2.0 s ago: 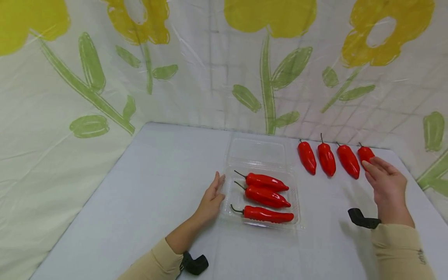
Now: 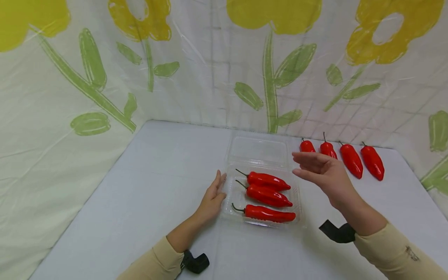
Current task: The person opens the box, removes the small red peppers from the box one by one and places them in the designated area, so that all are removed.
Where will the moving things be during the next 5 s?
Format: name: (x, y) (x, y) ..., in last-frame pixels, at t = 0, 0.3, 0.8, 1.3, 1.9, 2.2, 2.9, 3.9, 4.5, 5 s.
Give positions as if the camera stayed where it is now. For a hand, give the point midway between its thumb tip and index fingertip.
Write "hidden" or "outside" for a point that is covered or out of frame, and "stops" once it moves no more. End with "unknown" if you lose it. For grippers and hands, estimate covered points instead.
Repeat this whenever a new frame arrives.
red pepper: (270, 214) (270, 214) (270, 214) (270, 214) (270, 214) (268, 216) (267, 215) (266, 214) (263, 204) (265, 203)
right hand: (293, 162) (277, 174) (255, 193) (248, 206) (248, 210) (249, 211) (249, 214) (249, 212) (249, 208) (251, 204)

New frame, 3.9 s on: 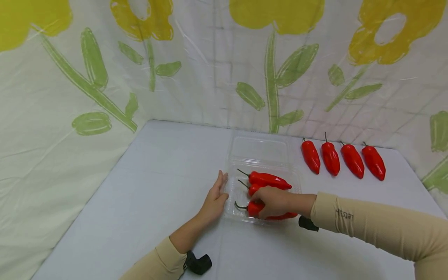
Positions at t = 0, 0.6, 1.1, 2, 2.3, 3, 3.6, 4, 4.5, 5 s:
red pepper: (269, 214) (266, 204) (268, 203) (298, 196) (308, 191) (325, 193) (324, 195) (324, 196) (322, 199) (323, 199)
right hand: (251, 212) (252, 208) (253, 204) (281, 182) (298, 177) (319, 180) (319, 182) (321, 185) (319, 191) (321, 191)

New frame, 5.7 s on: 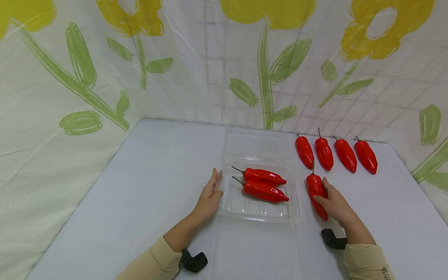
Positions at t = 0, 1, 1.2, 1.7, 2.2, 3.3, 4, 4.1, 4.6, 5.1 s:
red pepper: (316, 195) (314, 183) stops
right hand: (315, 187) (315, 175) (314, 170) (305, 163) (289, 155) (251, 181) (252, 195) (254, 197) (254, 202) (247, 197)

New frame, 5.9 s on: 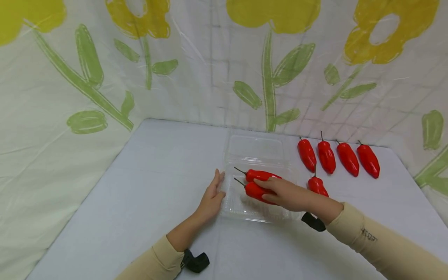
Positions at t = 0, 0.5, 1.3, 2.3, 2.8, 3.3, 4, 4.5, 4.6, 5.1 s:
red pepper: (264, 194) (270, 196) (312, 188) (350, 188) (354, 188) (350, 192) (343, 198) stops
right hand: (255, 193) (264, 192) (309, 183) (349, 179) (354, 180) (348, 183) (341, 191) stops

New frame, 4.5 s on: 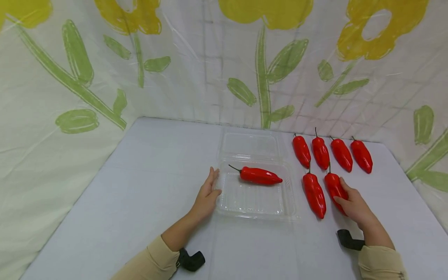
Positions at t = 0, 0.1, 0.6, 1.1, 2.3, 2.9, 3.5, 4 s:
right hand: (335, 186) (335, 186) (336, 187) (335, 187) (326, 176) (304, 171) (283, 166) (265, 165)

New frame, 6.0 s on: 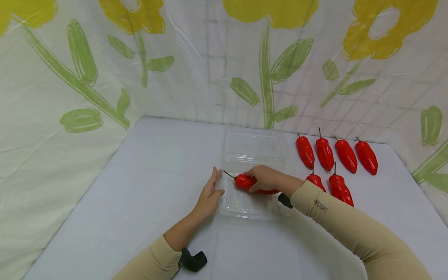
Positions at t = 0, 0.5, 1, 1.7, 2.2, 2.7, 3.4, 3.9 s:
red pepper: (253, 185) (251, 184) (253, 185) (267, 174) (286, 173) (306, 174) (331, 174) (346, 178)
right hand: (243, 184) (241, 183) (241, 182) (259, 172) (280, 171) (301, 170) (326, 171) (342, 173)

